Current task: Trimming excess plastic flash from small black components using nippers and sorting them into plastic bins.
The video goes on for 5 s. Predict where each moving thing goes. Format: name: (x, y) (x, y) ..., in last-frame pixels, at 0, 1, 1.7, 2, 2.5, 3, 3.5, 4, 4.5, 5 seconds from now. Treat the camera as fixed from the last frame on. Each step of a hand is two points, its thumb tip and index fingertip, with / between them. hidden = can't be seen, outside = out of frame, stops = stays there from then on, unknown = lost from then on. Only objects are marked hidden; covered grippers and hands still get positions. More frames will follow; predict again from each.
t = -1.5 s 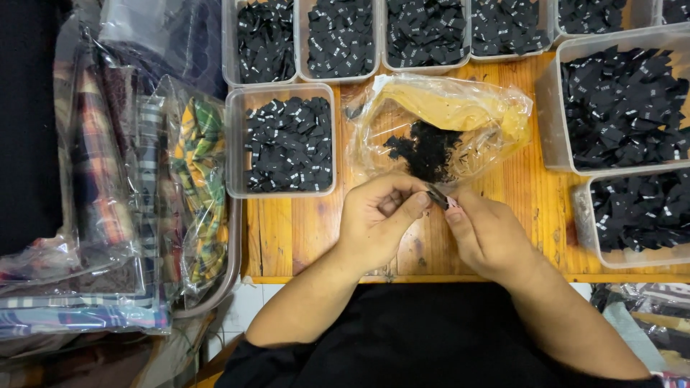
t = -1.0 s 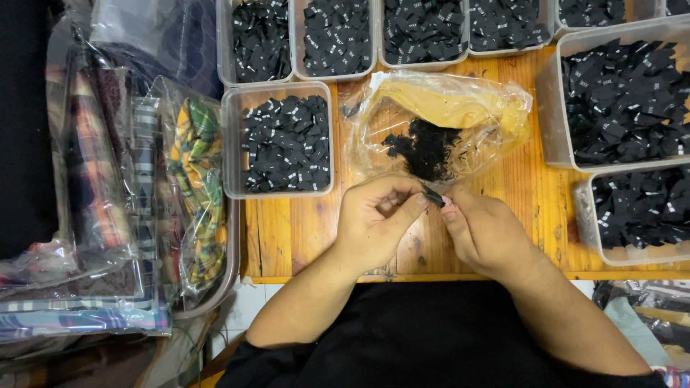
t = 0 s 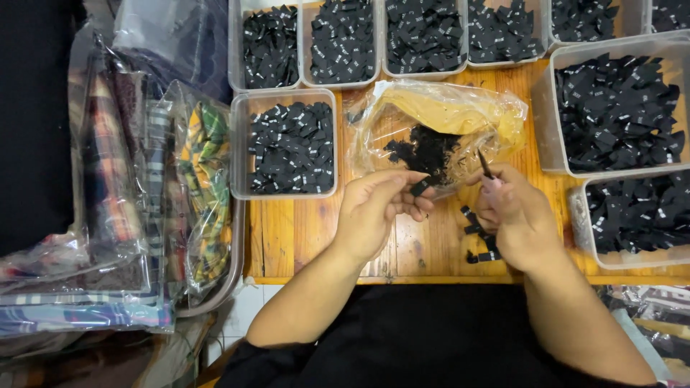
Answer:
pink-handled nippers: (492, 184) (535, 210) (536, 199) (544, 200) (565, 201) (560, 203) (548, 207) (530, 198) (528, 183) (497, 188)
small black label: (419, 186) (366, 150) hidden hidden hidden hidden hidden hidden hidden hidden
small black label: hidden hidden hidden hidden hidden hidden hidden (478, 196) (477, 180) (475, 166)
left hand: (403, 178)/(424, 175) (363, 164)/(355, 139) (500, 24)/(505, 9) (507, 23)/(510, 7) (493, 192)/(504, 183) (460, 214)/(452, 222) (464, 221)/(461, 221) (464, 195)/(467, 199) (473, 182)/(477, 166) (471, 168)/(478, 155)
right hand: (509, 183)/(468, 183) (541, 221)/(509, 202) (526, 207)/(509, 190) (526, 200)/(513, 190) (549, 201)/(533, 188) (543, 204)/(533, 185) (516, 202)/(514, 188) (492, 206)/(484, 192) (484, 186)/(480, 183) (507, 185)/(480, 207)

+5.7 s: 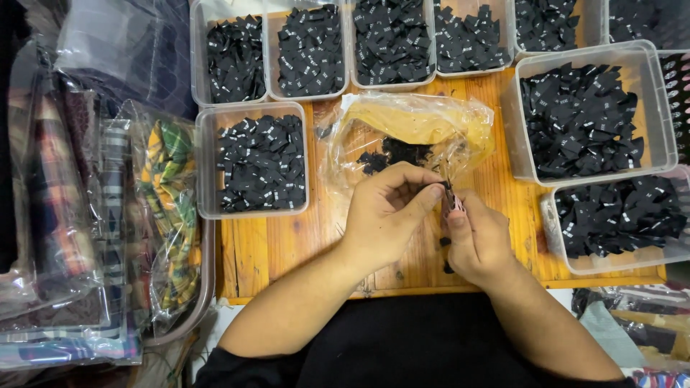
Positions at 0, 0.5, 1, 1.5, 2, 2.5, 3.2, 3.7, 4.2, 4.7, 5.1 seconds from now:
pink-handled nippers: (455, 204) (452, 204) (447, 203) (448, 205) (449, 205) (446, 205) (437, 205) (430, 200) (471, 198) (476, 206) (481, 203)
small black label: (444, 185) (442, 186) (440, 186) (440, 187) (442, 189) (439, 191) (427, 191) (419, 188) (417, 178) (419, 183) (397, 185)
left hand: (441, 187)/(442, 176) (440, 188)/(440, 179) (439, 188)/(438, 181) (439, 188)/(437, 181) (440, 191)/(439, 184) (438, 195)/(438, 187) (425, 193)/(424, 188) (415, 189)/(417, 186) (407, 184)/(413, 173) (418, 190)/(417, 177) (417, 191)/(420, 173)
right hand: (462, 208)/(441, 216) (462, 207)/(443, 224) (458, 207)/(441, 228) (460, 206)/(443, 229) (460, 205)/(445, 223) (457, 202)/(443, 227) (443, 198)/(435, 223) (438, 196)/(435, 231) (461, 202)/(445, 200) (443, 202)/(444, 190) (451, 200)/(449, 190)

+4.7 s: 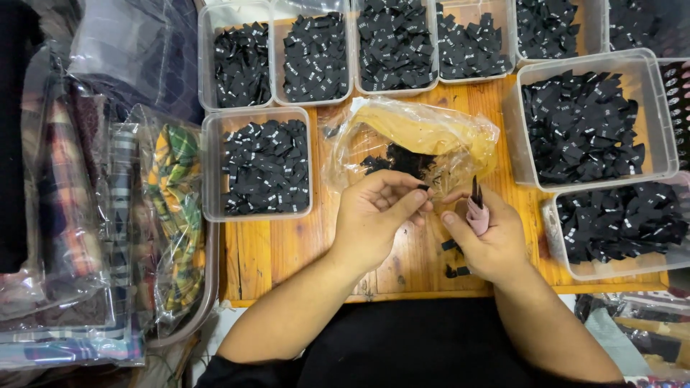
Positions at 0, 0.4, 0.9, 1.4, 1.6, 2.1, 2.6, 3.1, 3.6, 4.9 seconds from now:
pink-handled nippers: (478, 211) (482, 208) (479, 208) (480, 210) (472, 211) (444, 210) (443, 212) (441, 212) (440, 212) (475, 201)
small black label: (422, 188) (400, 190) (436, 201) (438, 204) (432, 198) (426, 194) (428, 197) (427, 198) (428, 200) (410, 188)
left hand: (420, 195)/(419, 182) (420, 196)/(423, 178) (430, 203)/(423, 194) (437, 207)/(439, 191) (423, 198)/(427, 190) (420, 196)/(422, 190) (422, 201)/(424, 194) (423, 200)/(425, 195) (422, 202)/(425, 197) (389, 184)/(414, 180)
right hand: (445, 207)/(446, 195) (453, 204)/(451, 195) (444, 206)/(443, 198) (445, 206)/(445, 202) (450, 207)/(444, 193) (449, 213)/(438, 223) (444, 215)/(435, 222) (445, 213)/(435, 226) (444, 213)/(437, 228) (481, 190)/(464, 219)

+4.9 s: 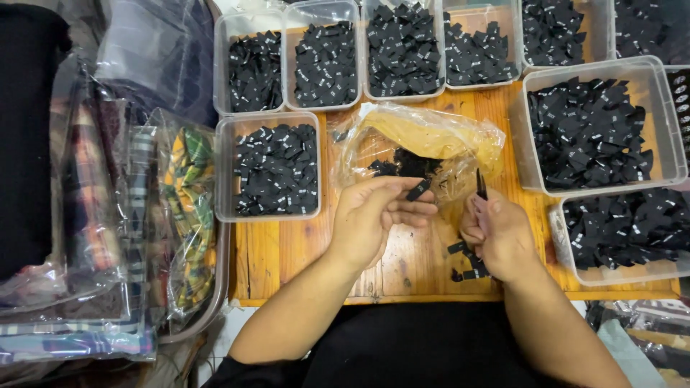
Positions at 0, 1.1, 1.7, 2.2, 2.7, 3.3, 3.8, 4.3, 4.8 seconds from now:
pink-handled nippers: (483, 205) (487, 207) (499, 212) (525, 204) (523, 206) (532, 205) (499, 209) (496, 209) (476, 209)
small black label: (418, 190) (367, 108) (344, 75) hidden hidden hidden hidden hidden hidden
small black label: hidden hidden hidden hidden hidden (466, 217) (456, 209) (449, 206) (437, 194)
left hand: (397, 186)/(422, 181) (362, 117)/(356, 91) (358, 73)/(366, 60) (453, 256)/(450, 251) (452, 254)/(446, 251) (459, 227)/(462, 221) (451, 217)/(450, 199) (452, 211)/(454, 201) (432, 197)/(436, 188)
right hand: (489, 193)/(472, 222) (488, 210)/(470, 221) (503, 219)/(487, 227) (541, 213)/(504, 208) (538, 213)/(500, 211) (546, 210)/(508, 211) (464, 206)/(465, 193) (457, 207)/(458, 201) (474, 214)/(449, 206)

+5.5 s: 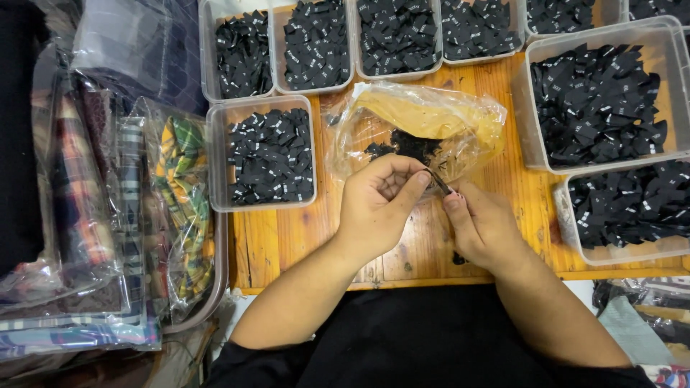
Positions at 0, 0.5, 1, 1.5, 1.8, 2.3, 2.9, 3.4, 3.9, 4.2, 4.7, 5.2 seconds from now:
right hand: (457, 195)/(444, 208) (457, 193)/(443, 208) (455, 192)/(445, 209) (455, 194)/(444, 208) (454, 194)/(446, 206) (458, 191)/(449, 207) (467, 188)/(454, 205) (457, 191)/(444, 203) (453, 194)/(438, 197) (451, 193)/(435, 197) (452, 192)/(440, 203) (447, 194)/(441, 203)

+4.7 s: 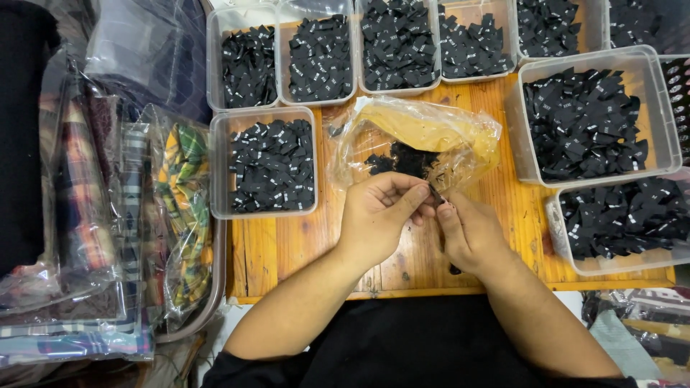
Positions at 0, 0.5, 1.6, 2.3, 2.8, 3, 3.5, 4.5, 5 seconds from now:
pink-handled nippers: (442, 202) (440, 202) (439, 200) (478, 198) (480, 211) (523, 207) (554, 198) (453, 205) (448, 207)
small black label: (429, 185) (428, 187) (425, 190) (387, 190) (273, 171) hidden hidden hidden hidden
small black label: hidden hidden hidden hidden hidden hidden hidden (417, 184) (430, 196)
left hand: (425, 186)/(428, 184) (425, 189)/(428, 186) (420, 191)/(423, 185) (384, 194)/(385, 182) (276, 180)/(277, 162) (366, 202)/(381, 190) (448, 239)/(458, 234) (411, 186)/(418, 183) (426, 196)/(428, 194)
right hand: (449, 204)/(437, 215) (444, 206)/(438, 215) (446, 199)/(444, 227) (488, 191)/(467, 214) (494, 210)/(477, 228) (547, 213)/(506, 217) (586, 201)/(533, 207) (454, 207)/(436, 204) (449, 210)/(440, 218)

